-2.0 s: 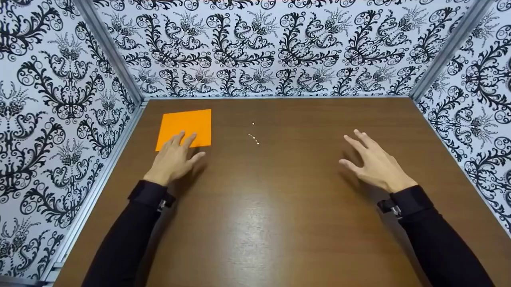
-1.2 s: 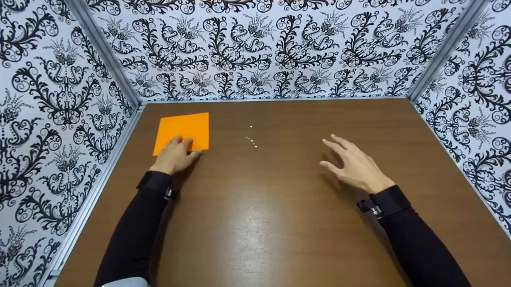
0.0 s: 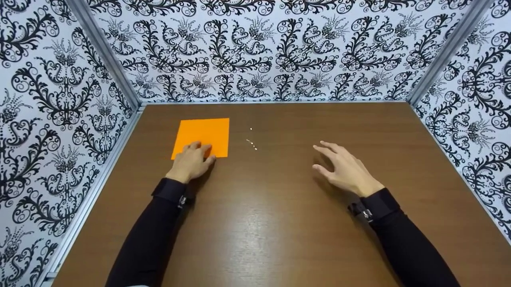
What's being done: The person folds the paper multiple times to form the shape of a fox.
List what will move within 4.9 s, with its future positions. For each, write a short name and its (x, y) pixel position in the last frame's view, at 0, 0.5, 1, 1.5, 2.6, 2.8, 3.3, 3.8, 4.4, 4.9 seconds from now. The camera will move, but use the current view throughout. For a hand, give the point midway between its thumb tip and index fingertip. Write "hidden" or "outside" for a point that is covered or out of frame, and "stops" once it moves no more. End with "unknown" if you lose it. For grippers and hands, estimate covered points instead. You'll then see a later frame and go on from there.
orange origami paper: (202, 139) (212, 141) (228, 143) (245, 149) (273, 156) (273, 157) (276, 158) stops
left hand: (214, 152) (223, 155) (238, 158) (254, 165) (276, 174) (275, 174) (275, 174) (274, 173) (268, 169) (268, 169)
right hand: (316, 159) (313, 160) (310, 162) (307, 163) (299, 161) (293, 166) (287, 178) (287, 182) (289, 185) (287, 188)

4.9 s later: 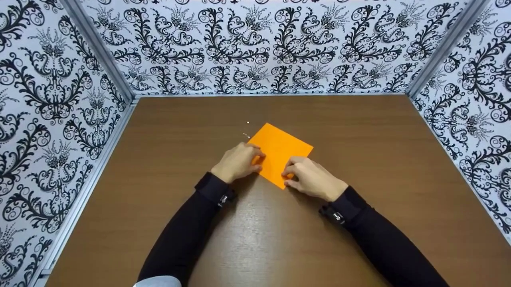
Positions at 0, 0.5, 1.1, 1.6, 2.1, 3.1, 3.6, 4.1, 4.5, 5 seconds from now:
left hand: (265, 163) (267, 158) (268, 141) (272, 135) (273, 134) (272, 129) (271, 123) (273, 125) (274, 130) (278, 151)

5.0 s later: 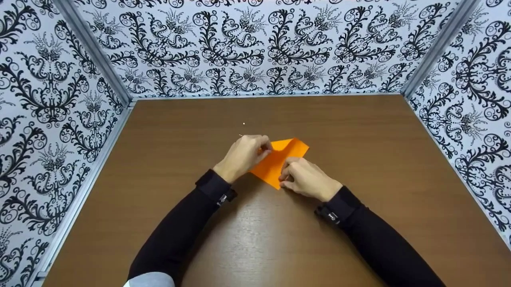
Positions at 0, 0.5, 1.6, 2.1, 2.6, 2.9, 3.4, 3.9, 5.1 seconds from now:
left hand: (272, 152) (274, 167) (278, 185) (280, 187) stops

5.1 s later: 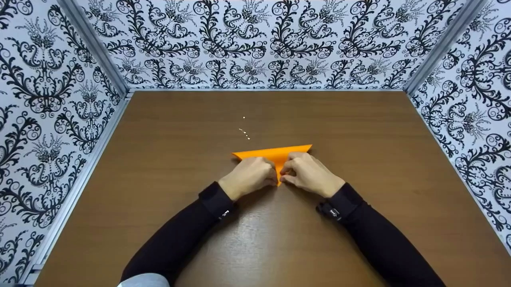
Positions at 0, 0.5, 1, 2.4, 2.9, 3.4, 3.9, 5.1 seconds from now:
right hand: (282, 180) (283, 181) (283, 180) (278, 159) (275, 160) (273, 155) (272, 153) (274, 148)

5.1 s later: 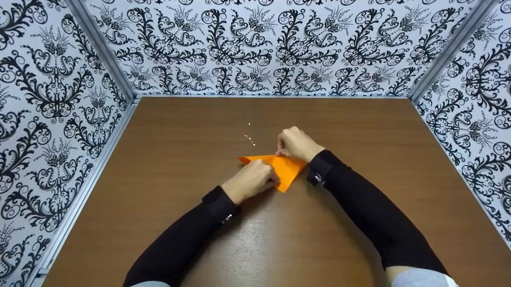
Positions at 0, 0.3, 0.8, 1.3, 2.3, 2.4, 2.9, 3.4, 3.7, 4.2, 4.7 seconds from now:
left hand: (279, 186) (278, 186) (281, 185) (281, 186) (281, 185) (281, 185) (281, 186) (279, 188) (280, 188) (280, 185) (277, 167)
right hand: (279, 154) (284, 154) (292, 153) (301, 152) (319, 151) (320, 151) (322, 147) (296, 162) (290, 172) (290, 174) (291, 178)

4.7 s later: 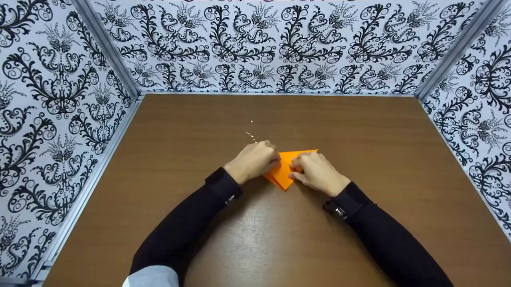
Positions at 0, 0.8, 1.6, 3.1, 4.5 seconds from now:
left hand: (278, 165) (278, 161) (267, 161) (241, 163) (237, 162)

